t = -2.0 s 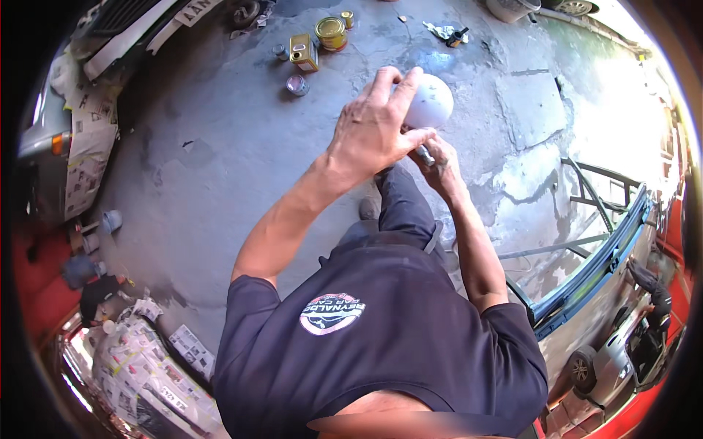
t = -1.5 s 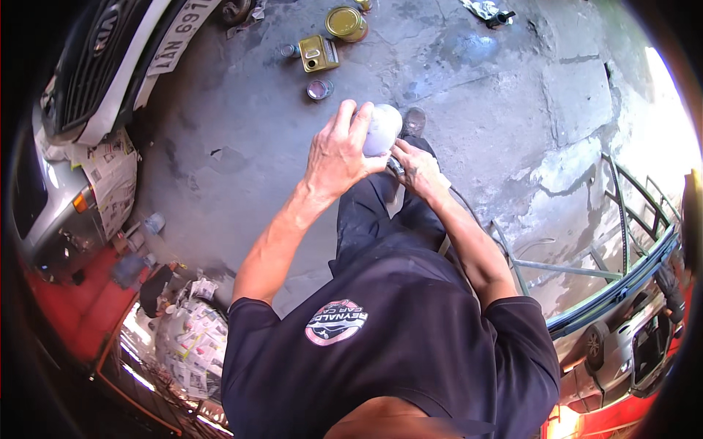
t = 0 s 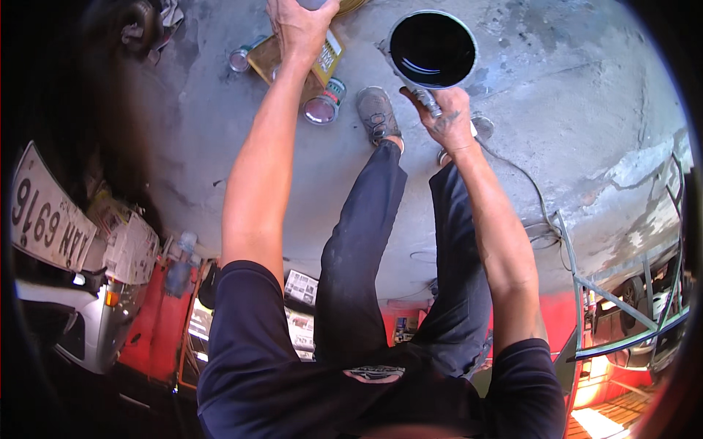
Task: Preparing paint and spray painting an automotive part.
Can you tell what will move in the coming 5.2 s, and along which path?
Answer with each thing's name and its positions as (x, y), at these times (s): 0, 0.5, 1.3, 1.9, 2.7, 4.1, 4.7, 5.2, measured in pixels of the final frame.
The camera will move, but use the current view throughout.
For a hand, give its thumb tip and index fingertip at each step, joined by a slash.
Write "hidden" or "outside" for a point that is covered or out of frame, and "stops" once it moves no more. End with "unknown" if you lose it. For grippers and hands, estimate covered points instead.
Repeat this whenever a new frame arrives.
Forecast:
metal spray gun with paint cup: (428, 68) (431, 88) (404, 90) (399, 88) (379, 80) (357, 80) stops
round white cup lid: (312, 3) (294, 124) (319, 110) stops
rectangular gold paint thinner can: (294, 60) (294, 60) (294, 60) (297, 70) (310, 97) (333, 143) (345, 153) (348, 158)
left hand: (332, 2)/outside (314, 121)/(279, 116) (273, 79)/(295, 50) (264, 80)/(310, 57) (267, 136)/(304, 71) (294, 158)/(307, 88) (302, 157)/(315, 95) (315, 156)/(314, 99)
right hand: (406, 93)/(409, 80) (410, 116)/(410, 101) (416, 116)/(406, 100) (418, 116)/(406, 93) (415, 116)/(396, 88) (390, 106)/(372, 81) stops

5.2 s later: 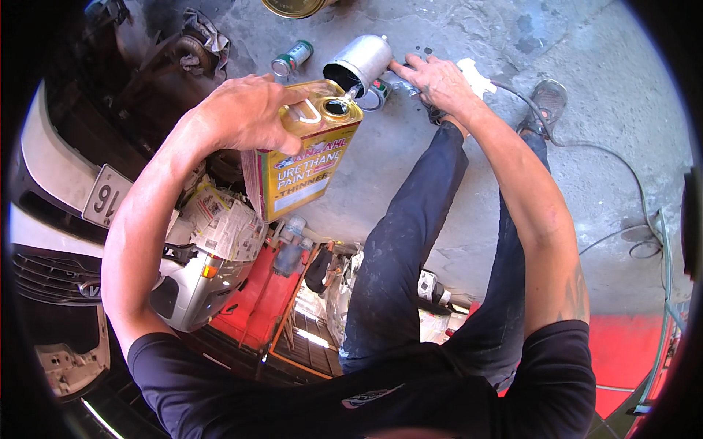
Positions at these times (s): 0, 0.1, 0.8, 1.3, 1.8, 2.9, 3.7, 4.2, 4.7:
metal spray gun with paint cup: (370, 66) (370, 66) (369, 67) (374, 56) (428, 28) (425, 62) (467, 66) (596, 167) hidden
round white cup lid: (370, 100) (370, 100) (370, 100) (370, 100) (370, 100) (358, 101) (411, 81) hidden hidden
rectangular gold paint thinner can: (302, 146) (303, 146) (304, 145) (277, 124) (304, 59) (315, 57) stops
left hand: (288, 149)/(298, 96) (290, 148)/(298, 96) (287, 148)/(296, 96) (271, 166)/(265, 114) (323, 83)/(278, 71) (375, 104)/(340, 97) (443, 152)/(400, 64) unknown
right hand: (424, 79)/(390, 62) (424, 80)/(391, 63) (424, 85)/(390, 64) (423, 83)/(391, 58) (447, 62)/(432, 40) (447, 89)/(432, 67) (472, 129)/(458, 78) (537, 225)/(599, 156) unknown

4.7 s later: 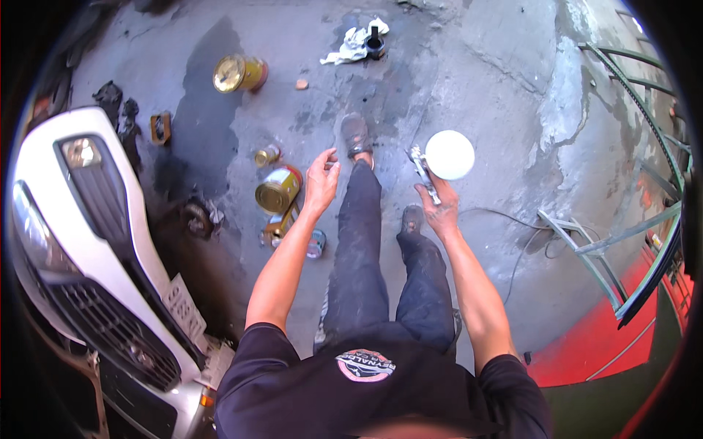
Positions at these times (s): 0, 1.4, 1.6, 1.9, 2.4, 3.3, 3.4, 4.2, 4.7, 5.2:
metal spray gun with paint cup: (436, 167) (406, 104) (412, 106) (426, 112) (442, 118) stops
round white cup lid: (449, 155) (423, 95) (434, 99) (452, 107) (468, 118) (472, 127) stops
white rag: (354, 44) (377, 102) (386, 86) (381, 92) (406, 88) (409, 90) (408, 90) stops
left hand: (337, 162)/(333, 147) (368, 97)/(371, 98) (377, 100)/(381, 102) (386, 97)/(388, 107) (408, 103)/(409, 107) (409, 101)/(409, 108) (409, 100)/(409, 107) (404, 98)/(404, 107) stops
right hand: (419, 187)/(427, 169) (391, 122)/(395, 107) (398, 125)/(401, 111) (409, 129)/(414, 117) (423, 137)/(429, 125) (423, 137)/(431, 131) (423, 137)/(431, 131) (419, 135)/(427, 129) stops

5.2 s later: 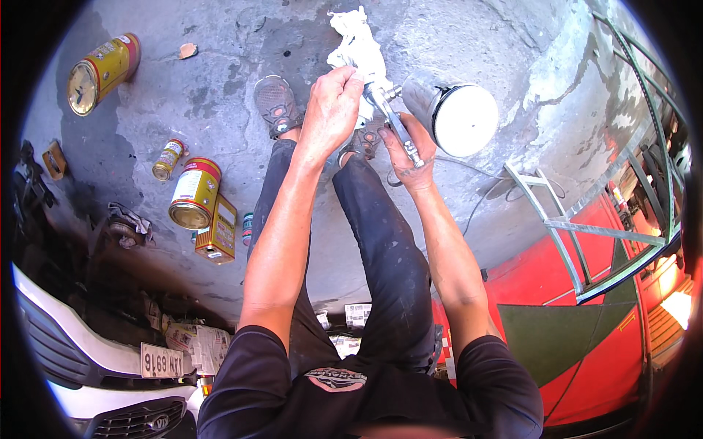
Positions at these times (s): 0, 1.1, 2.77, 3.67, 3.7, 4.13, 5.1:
metal spray gun with paint cup: (422, 110) (423, 107) (604, 336) (570, 361) (572, 362) (583, 366) (594, 354)
round white cup lid: (466, 120) (466, 116) (632, 334) (569, 366) (570, 368) (579, 376) (589, 363)
white rag: (357, 48) (361, 45) outside hidden hidden hidden hidden
right hand: (381, 132)/(394, 120) (384, 127)/(397, 114) (553, 363)/(585, 346) (571, 362)/(566, 357) (575, 363)/(569, 358) (593, 358)/(588, 353) (606, 347)/(601, 343)

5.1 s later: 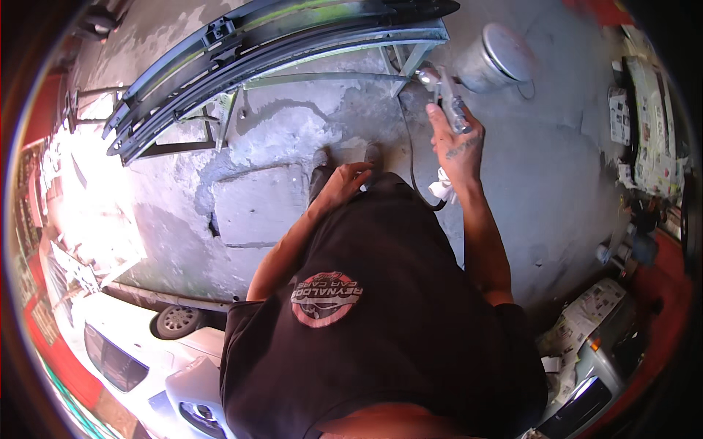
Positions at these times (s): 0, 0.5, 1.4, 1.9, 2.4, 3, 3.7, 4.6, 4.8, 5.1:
metal spray gun with paint cup: (475, 77) (386, 77) (321, 82) (456, 76) (262, 81) (330, 58) (237, 34) (291, 0) (228, 12) outside
round white cup lid: (510, 52) (422, 37) (346, 33) (508, 53) (272, 33) (357, 12) outside outside outside outside
left hand: (369, 173)/(369, 168) (316, 170)/(318, 168) (296, 170)/(297, 171) (284, 184)/(286, 186) (284, 182)/(284, 188) (284, 185)/(286, 188) (274, 181)/(274, 185) (275, 176)/(276, 180) (275, 178)/(277, 181) (281, 178)/(282, 181)
right hand: (429, 105)/(434, 112) (351, 126)/(357, 125) (301, 137)/(308, 123) (399, 104)/(406, 118) (247, 138)/(257, 127) (300, 113)/(314, 114) (221, 84)/(235, 79) (260, 45)/(276, 40) (212, 55)/(228, 54) (265, 33)/(283, 38)

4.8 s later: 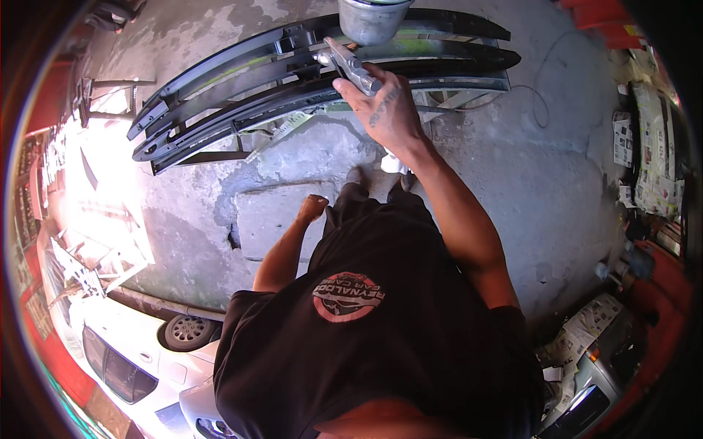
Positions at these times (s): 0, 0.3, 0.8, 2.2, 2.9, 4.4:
metal spray gun with paint cup: (365, 33) (437, 36) (556, 80) (554, 116) (565, 121) (267, 153)
round white cup lid: (377, 2) (467, 8) (589, 72) (577, 99) (587, 112) (276, 99)
left hand: (327, 201)/(326, 204) (332, 201)/(331, 204) (332, 198)/(330, 198) (364, 199)/(360, 201) (369, 206)/(365, 207) (359, 253)/(372, 246)
right hand: (342, 79)/(351, 81) (401, 72)/(408, 79) (514, 87)/(514, 96) (536, 141)/(530, 143) (544, 144)/(540, 140) (261, 212)/(272, 204)

